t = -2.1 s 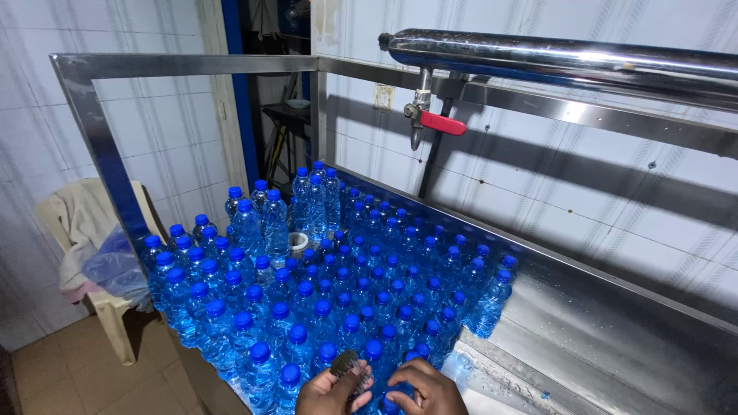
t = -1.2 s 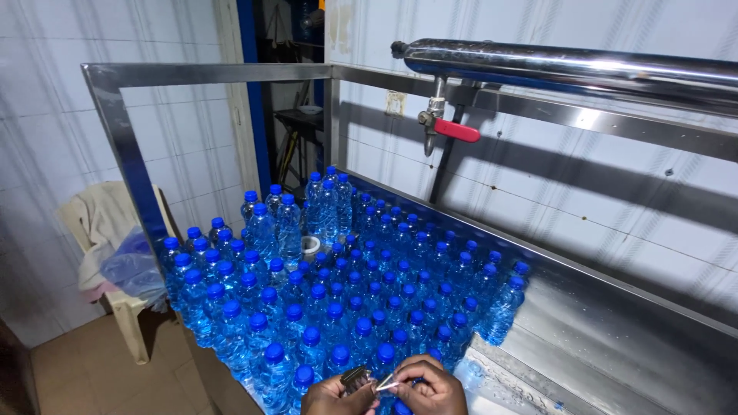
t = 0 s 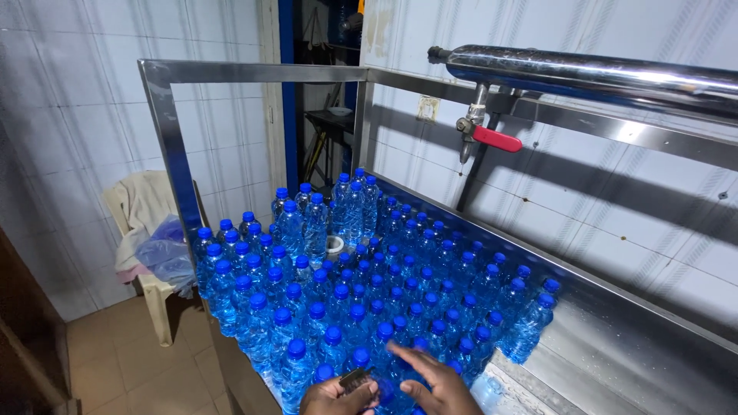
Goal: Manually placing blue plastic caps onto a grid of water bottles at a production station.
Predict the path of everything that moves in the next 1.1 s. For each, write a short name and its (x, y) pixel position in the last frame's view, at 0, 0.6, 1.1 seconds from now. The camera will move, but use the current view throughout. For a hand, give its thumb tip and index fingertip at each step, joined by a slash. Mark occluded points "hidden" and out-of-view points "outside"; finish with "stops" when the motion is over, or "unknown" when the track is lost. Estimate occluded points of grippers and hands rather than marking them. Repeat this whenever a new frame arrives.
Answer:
stack of clear plastic cap seals: (354, 379) (358, 379) (330, 360)
left hand: (376, 380)/(376, 387) (376, 382)/(375, 386) (342, 363)/(347, 359)
right hand: (400, 377)/(391, 341) (397, 389)/(401, 384) (390, 389)/(383, 379)

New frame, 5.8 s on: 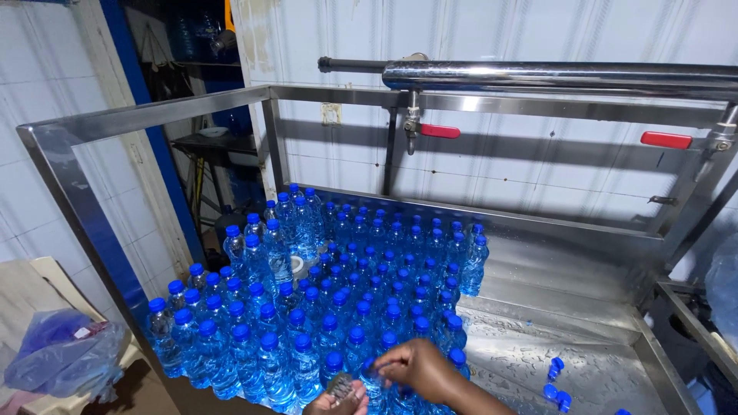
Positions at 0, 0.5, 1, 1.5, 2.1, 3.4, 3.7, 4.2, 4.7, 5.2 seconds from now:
stack of clear plastic cap seals: (340, 385) (337, 386) (344, 381) (346, 380) hidden (339, 356) (337, 356) (343, 358) (338, 358) (320, 363)
clear plastic cap seal: hidden hidden hidden hidden hidden (405, 299) (389, 303) hidden hidden hidden
clear plastic cap seal: hidden hidden hidden hidden hidden hidden hidden hidden (362, 362) (359, 302)
left hand: (361, 393)/(361, 389) (342, 383)/(347, 387) (361, 383)/(362, 384) (362, 378)/(359, 376) (381, 404)/(377, 375) (353, 351)/(354, 354) (340, 355)/(347, 353) (357, 354)/(355, 353) (356, 355)/(356, 356) (325, 361)/(332, 358)
right hand: (380, 369)/(373, 366) (370, 371)/(360, 348) (367, 376)/(366, 372) (383, 357)/(370, 357) (387, 336)/(381, 326) (401, 305)/(394, 300) (386, 309)/(386, 303) (381, 339)/(370, 321) (376, 341)/(365, 346) (361, 304)/(355, 301)

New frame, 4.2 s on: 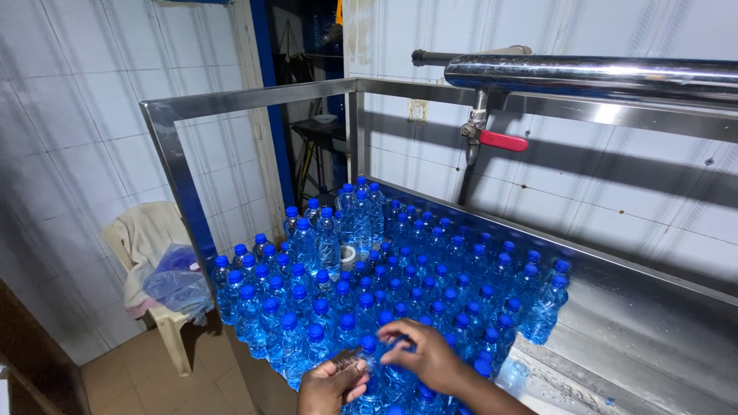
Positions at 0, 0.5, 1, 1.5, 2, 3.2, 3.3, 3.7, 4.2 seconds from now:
stack of clear plastic cap seals: (348, 361) (345, 358) (329, 357) (332, 358) (343, 355) (329, 360) (335, 355) (329, 366) (313, 364)
clear plastic cap seal: hidden (363, 372) (388, 309) hidden hidden hidden hidden hidden hidden
left hand: (362, 362)/(363, 359) (362, 363)/(364, 363) (334, 357)/(344, 357) (341, 358)/(345, 361) (353, 359)/(358, 360) (327, 356)/(332, 354) (334, 357)/(340, 357) (333, 365)/(339, 370) (321, 364)/(322, 353)
right hand: (382, 356)/(380, 333) (378, 356)/(366, 357) (389, 311)/(385, 306) (377, 337)/(377, 300) (357, 348)/(357, 348) (345, 354)/(343, 324) (337, 356)/(338, 341) (336, 357)/(335, 357) (343, 357)/(341, 352)

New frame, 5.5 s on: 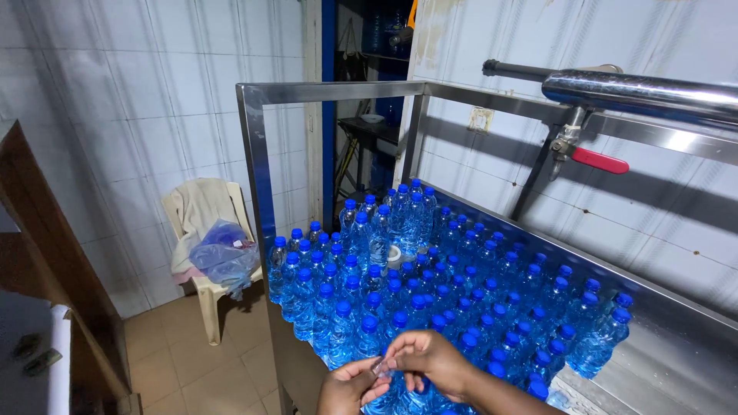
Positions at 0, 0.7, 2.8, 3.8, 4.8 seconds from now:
stack of clear printed cap seals: hidden hidden hidden (154, 360) (371, 313)
clear plastic cap seal: (382, 367) (418, 294) hidden hidden hidden
left hand: (376, 366)/(382, 359) (291, 387)/(295, 379) outside (164, 355)/(167, 338) (371, 309)/(386, 318)
right hand: (386, 362)/(384, 362) (416, 296)/(411, 292) unknown

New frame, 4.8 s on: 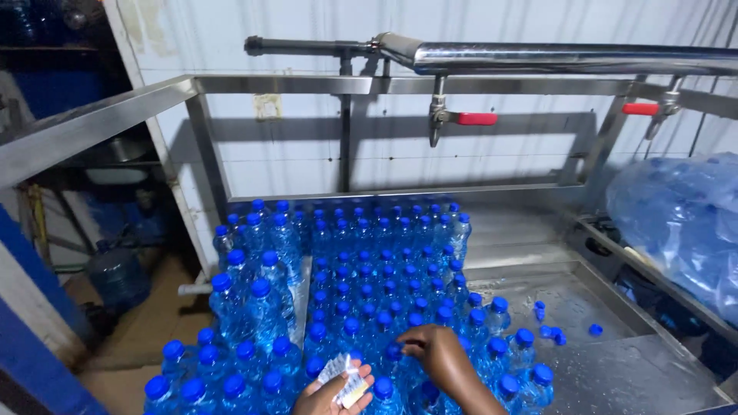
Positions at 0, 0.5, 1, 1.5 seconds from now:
stack of clear printed cap seals: (344, 378) (348, 370) (354, 365) (350, 374)
left hand: (344, 374)/(358, 368) (351, 361)/(357, 362) (371, 363)/(374, 361) (362, 366)/(368, 378)
right hand: (401, 347)/(397, 341) (388, 387)/(386, 343) (380, 361)/(381, 359) (405, 392)/(403, 380)

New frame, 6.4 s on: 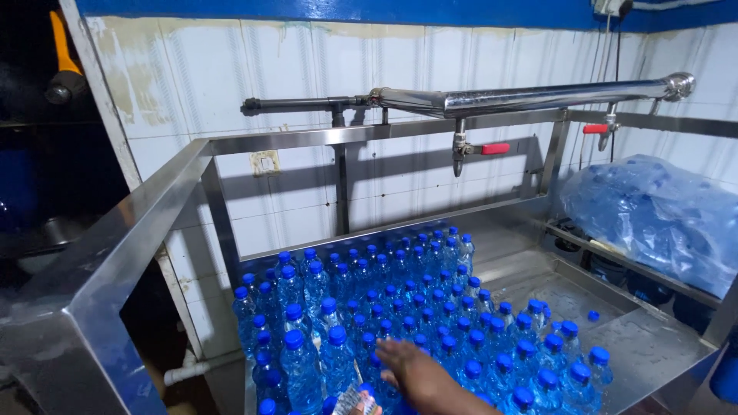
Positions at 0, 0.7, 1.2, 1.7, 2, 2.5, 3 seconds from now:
stack of clear printed cap seals: hidden hidden (364, 407) (371, 414) outside outside outside
clear plastic cap seal: hidden (389, 396) (411, 399) hidden hidden hidden hidden
right hand: (384, 376)/(375, 352) (394, 395)/(395, 394) (413, 404)/(406, 397) outside/(396, 385) outside/(410, 411) outside outside/(459, 405)

